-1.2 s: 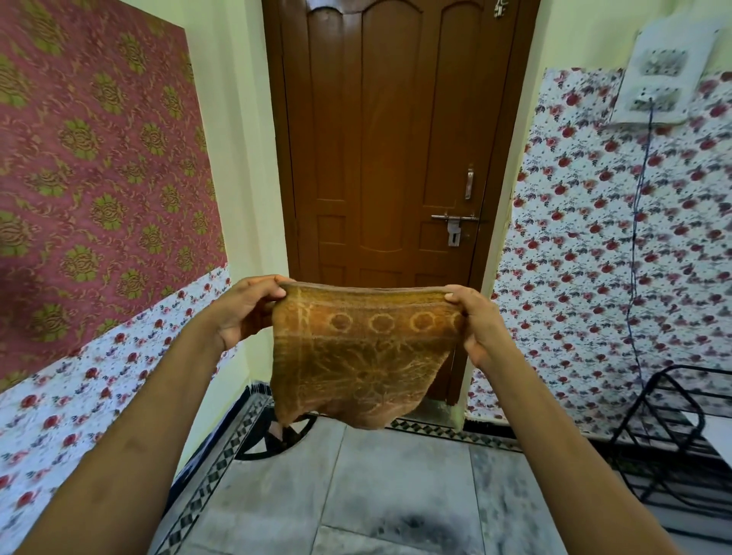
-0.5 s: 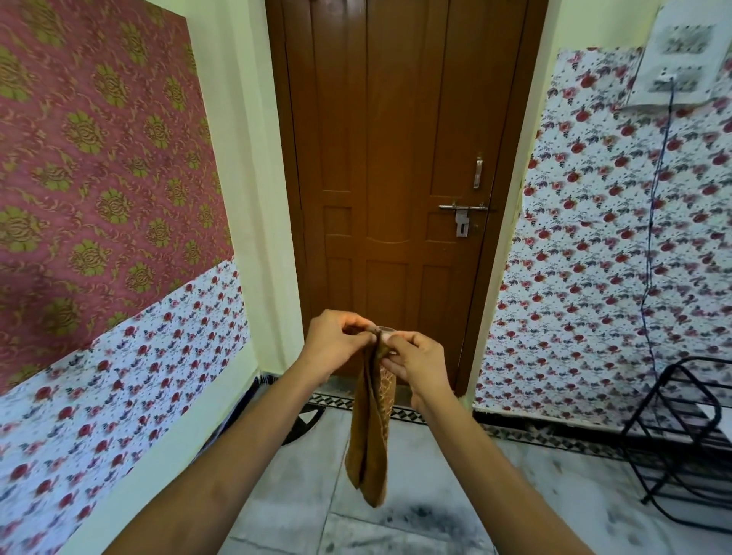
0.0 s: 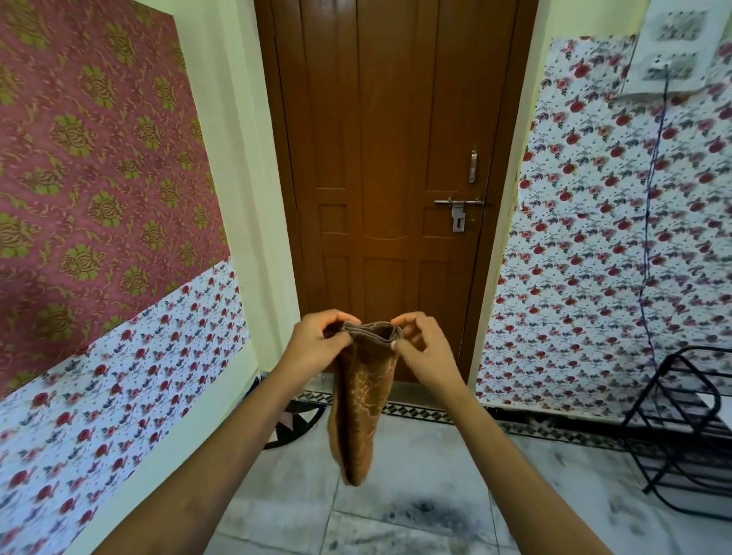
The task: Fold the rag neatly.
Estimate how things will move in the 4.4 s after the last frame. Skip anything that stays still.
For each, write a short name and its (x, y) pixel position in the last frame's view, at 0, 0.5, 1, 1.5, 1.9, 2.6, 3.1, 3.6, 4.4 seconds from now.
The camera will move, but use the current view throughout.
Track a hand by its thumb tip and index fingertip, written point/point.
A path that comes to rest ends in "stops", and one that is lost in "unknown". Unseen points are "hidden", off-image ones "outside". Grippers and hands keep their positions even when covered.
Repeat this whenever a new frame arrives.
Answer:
brown patterned rag: (364, 398) (368, 407) (387, 392) (365, 381) (379, 297) (346, 319) (380, 338) (375, 370) (368, 383)
left hand: (352, 332)/(363, 324) (327, 345)/(341, 340) (374, 361)/(367, 328) (372, 306)/(377, 304) (358, 261)/(362, 264) (326, 267)/(331, 270) (378, 294)/(387, 293) (351, 345)/(349, 343) (356, 365)/(340, 354)
right hand: (391, 337)/(390, 326) (379, 354)/(387, 343) (380, 348)/(381, 333) (384, 340)/(397, 327) (429, 375)/(400, 412) (375, 361)/(354, 389) (387, 360)/(361, 372) (404, 360)/(363, 362) (380, 358)/(381, 361)

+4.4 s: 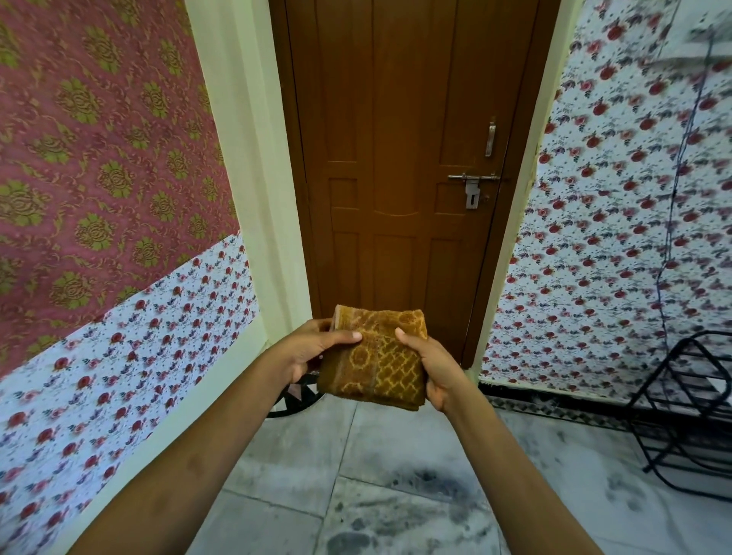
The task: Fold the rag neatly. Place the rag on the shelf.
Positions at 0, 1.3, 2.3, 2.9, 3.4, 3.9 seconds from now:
brown patterned rag: (376, 356) (436, 408) (722, 372) outside outside outside
left hand: (366, 338)/(350, 327) (419, 398)/(420, 385) (704, 364)/(699, 356) outside outside outside
right hand: (390, 332)/(390, 334) (455, 394)/(455, 396) outside/(726, 365) outside outside outside

